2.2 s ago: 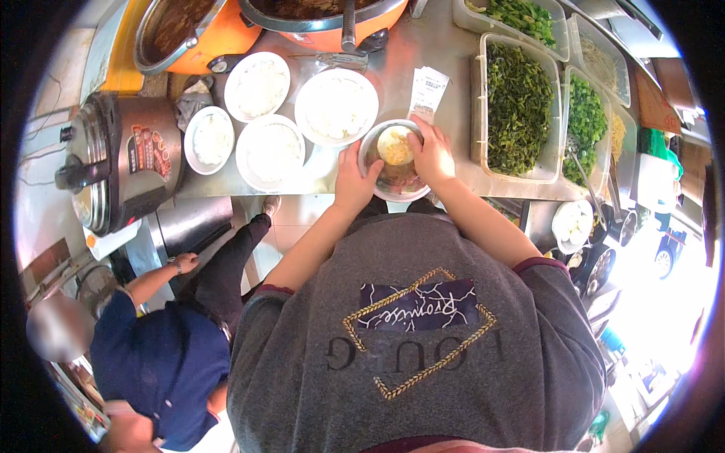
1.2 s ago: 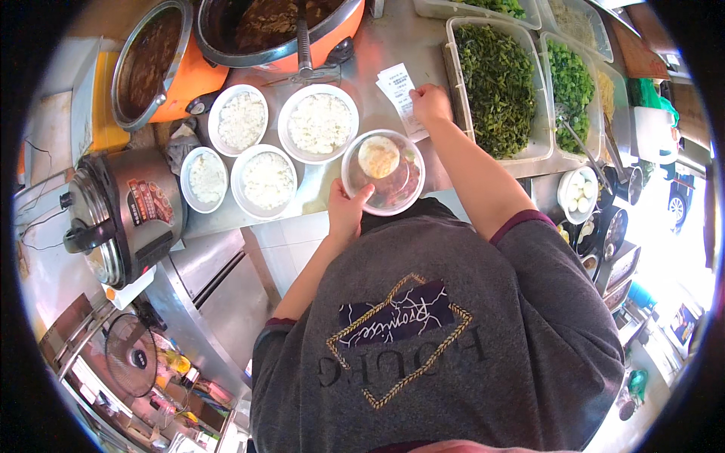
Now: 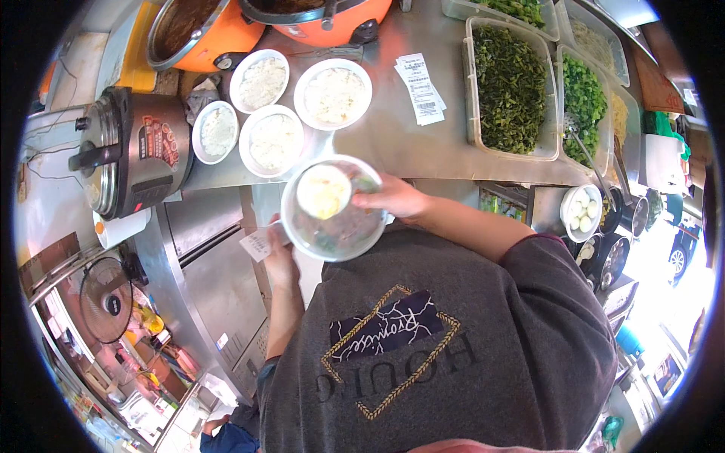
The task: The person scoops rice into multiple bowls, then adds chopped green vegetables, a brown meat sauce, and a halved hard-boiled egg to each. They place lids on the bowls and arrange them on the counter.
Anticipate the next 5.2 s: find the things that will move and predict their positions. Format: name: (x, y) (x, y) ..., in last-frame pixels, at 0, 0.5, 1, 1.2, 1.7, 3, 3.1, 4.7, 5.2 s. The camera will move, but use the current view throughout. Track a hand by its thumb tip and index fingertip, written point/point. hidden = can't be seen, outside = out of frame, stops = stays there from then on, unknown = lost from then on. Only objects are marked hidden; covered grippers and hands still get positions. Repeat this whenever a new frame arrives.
lidded takeaway bowl with meat and fried egg: (334, 207) (191, 302) (171, 315) (167, 320) hidden hidden hidden hidden hidden
paper order receipt: (257, 243) (182, 316) (183, 333) (181, 334) hidden hidden hidden hidden hidden
white takeaway bowl of rice: (272, 140) (272, 140) (272, 140) (272, 140) (271, 117) outside outside hidden hidden
left hand: (264, 229)/(272, 218) (203, 308)/(203, 293) (189, 323)/(185, 318) (195, 248)/(194, 244) (273, 102)/(280, 104) (422, 444)/(426, 439) (423, 446)/(427, 442) (378, 422)/(379, 431) (365, 440)/(372, 440)
right hand: (352, 201)/(339, 176) (259, 242)/(264, 234) (314, 235)/(315, 234) (334, 243)/(334, 241) (377, 318)/(376, 313) (316, 374)/(315, 370) (316, 373)/(315, 369) (413, 419)/(403, 416) unknown

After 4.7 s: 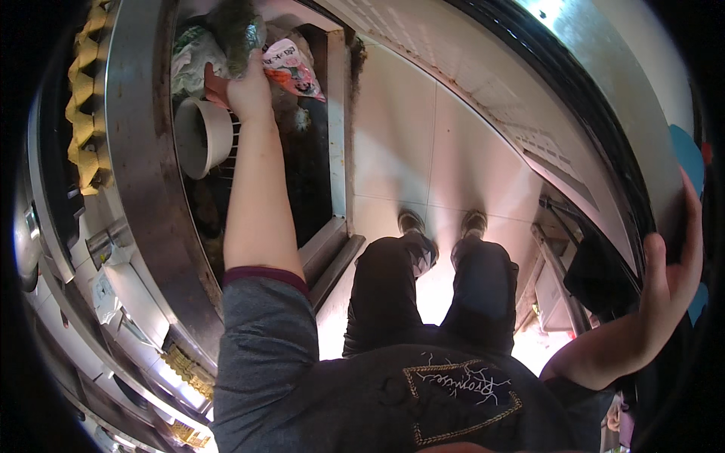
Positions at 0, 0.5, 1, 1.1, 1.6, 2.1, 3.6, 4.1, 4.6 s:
stainless steel fridge door: (544, 119) (531, 98) (521, 84) (500, 63) (365, 171) hidden hidden hidden hidden
white plastic bag of cilantro: (196, 59) (194, 56) (223, 33) (280, 65) (221, 423) (190, 383) (185, 370) (183, 367) (175, 397)
left hand: (255, 52)/(205, 72) (163, 51)/(160, 78) (198, 66)/(203, 38) (249, 72)/(262, 38) (210, 390)/(204, 376) (226, 393)/(211, 384) (198, 415)/(190, 397) (201, 407)/(196, 395) (188, 412)/(182, 397)

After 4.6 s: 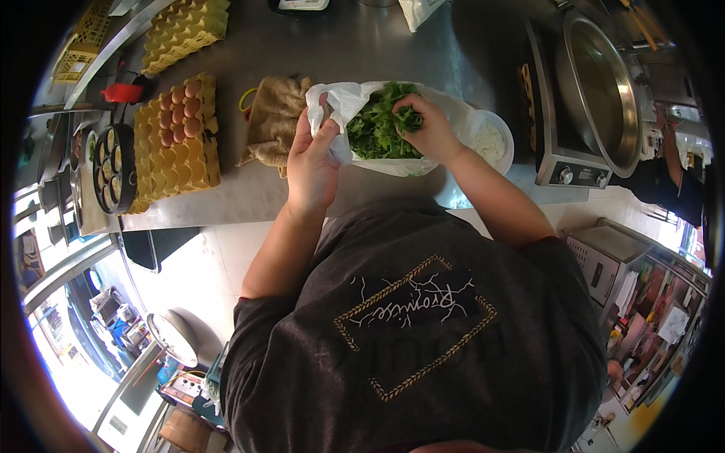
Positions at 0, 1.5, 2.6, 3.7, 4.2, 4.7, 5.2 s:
white takeaway bowl of rice: (486, 144) (466, 142) (461, 168) (554, 271) (564, 331) (541, 380) (514, 414)
white plastic bag of cilantro: (385, 127) (405, 116) (405, 116) (405, 116) hidden hidden hidden
handful of cilantro leaves: (406, 118) (470, 137) (461, 168) (554, 271) (572, 338) (547, 383) (520, 417)
left hand: (327, 122)/(324, 95) (452, 141)/(430, 121) (441, 153)/(438, 140) (563, 254)/(562, 247) (578, 322)/(576, 320) (552, 378)/(547, 379) (525, 413)/(519, 413)
right hand: (397, 126)/(395, 108) (463, 166)/(464, 134) (500, 120)/(498, 115) (577, 296)/(589, 280) (576, 350)/(583, 346) (557, 386)/(552, 388) (527, 423)/(527, 423)

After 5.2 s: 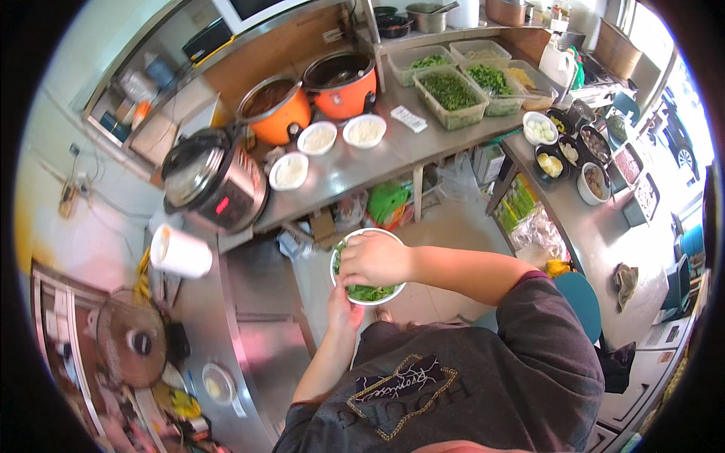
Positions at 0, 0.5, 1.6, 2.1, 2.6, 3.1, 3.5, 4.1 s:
white takeaway bowl of rice: (369, 266) (369, 159) (346, 131) (363, 75) (364, 85) (334, 140) (326, 139) (334, 136)
handful of cilantro leaves: (366, 277) (367, 159) (344, 132) (361, 75) (363, 85) (332, 140) (326, 140) (332, 137)
long metal ladle: hidden (346, 76) (346, 76) (346, 76) (346, 76) (356, 79) (349, 77) (368, 72)
left hand: (337, 274)/(345, 264) (338, 156)/(349, 153) (320, 132)/(326, 137) (333, 70)/(342, 74) (336, 82)/(343, 88) (307, 141)/(314, 144) (299, 141)/(307, 143) (303, 137)/(314, 144)
right hand: (353, 285)/(345, 277) (414, 45)/(413, 44) (374, 50)/(369, 55) outside outside (364, 69)/(366, 71) (380, 67)/(371, 68) (384, 54)/(378, 60)

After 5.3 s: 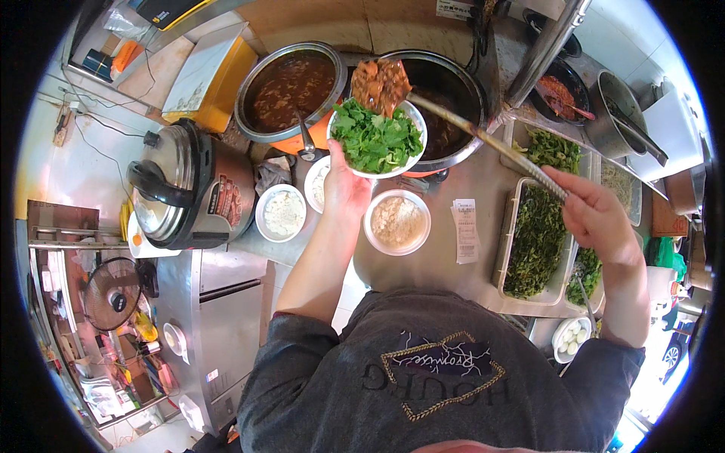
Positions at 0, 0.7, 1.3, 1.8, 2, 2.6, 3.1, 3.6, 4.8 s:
white takeaway bowl of rice: (377, 136) (384, 130) (369, 215) (482, 283) (526, 305) (560, 357) (557, 363) (559, 371) (523, 289)
handful of cilantro leaves: (376, 138) (376, 148) (366, 203) (482, 270) (532, 292) (569, 347) (565, 355) (560, 368) (517, 287)
long metal ladle: (470, 129) (474, 121) (464, 158) hidden hidden hidden hidden hidden hidden
metal serving tongs: (621, 300) (621, 300) (621, 300) (617, 302) (625, 305) (543, 417) (543, 421) (574, 396) (602, 269)
braised chicken leg: hidden hidden hidden hidden hidden (554, 406) (559, 409) (590, 368) (532, 259)
left hand: (329, 142)/(352, 127) (334, 137)/(358, 121) (324, 206)/(357, 195) (463, 256)/(479, 252) (523, 286)/(528, 279) (579, 339)/(569, 338) (576, 346)/(564, 347) (575, 350)/(569, 353) (501, 274)/(515, 270)
right hand: (565, 198)/(545, 171) (556, 208)/(549, 170) (477, 189)/(460, 186) (616, 304)/(630, 302) (609, 331)/(618, 325) (524, 430)/(533, 431) (524, 432)/(532, 433) (552, 423)/(558, 412) (594, 313)/(602, 291)

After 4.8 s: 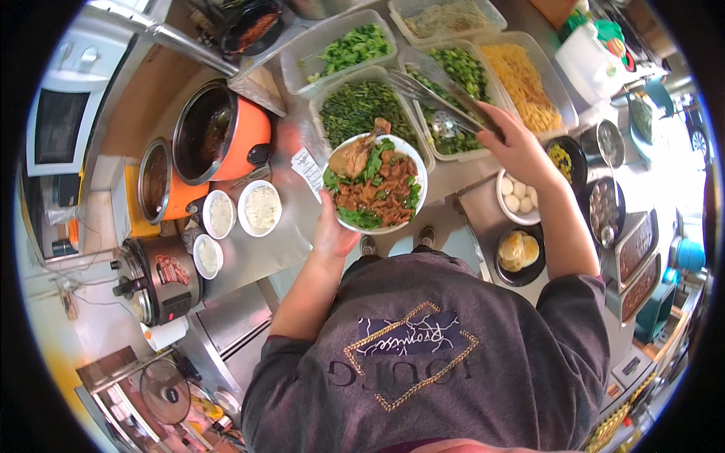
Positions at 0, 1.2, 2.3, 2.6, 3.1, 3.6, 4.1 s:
white takeaway bowl of rice: (375, 183) (277, 238) (269, 245) (266, 246) (276, 242) (250, 255) (223, 160)
handful of cilantro leaves: (365, 187) (275, 246) (265, 245) (260, 244) (269, 239) (248, 252) hidden
metal serving tongs: (444, 96) (476, 122) stops
braised chicken leg: (355, 153) (255, 228) hidden hidden hidden hidden hidden
clear round plastic lid: hidden hidden (279, 243) (273, 243) (275, 240) (250, 254) (222, 157)
white microwave door with dark window: (59, 130) hidden hidden hidden hidden hidden (39, 191)
left hand: (322, 189)/(354, 174) (249, 255)/(264, 238) (233, 257)/(254, 249) (235, 265)/(256, 254) (258, 249)/(257, 247) (234, 258)/(239, 248) (95, 80)/(72, 94)
right hand: (475, 145)/(471, 116) outside (285, 215)/(286, 217) (278, 219)/(282, 217) (277, 218)/(291, 214) (250, 237)/(259, 228) (237, 172)/(254, 120)

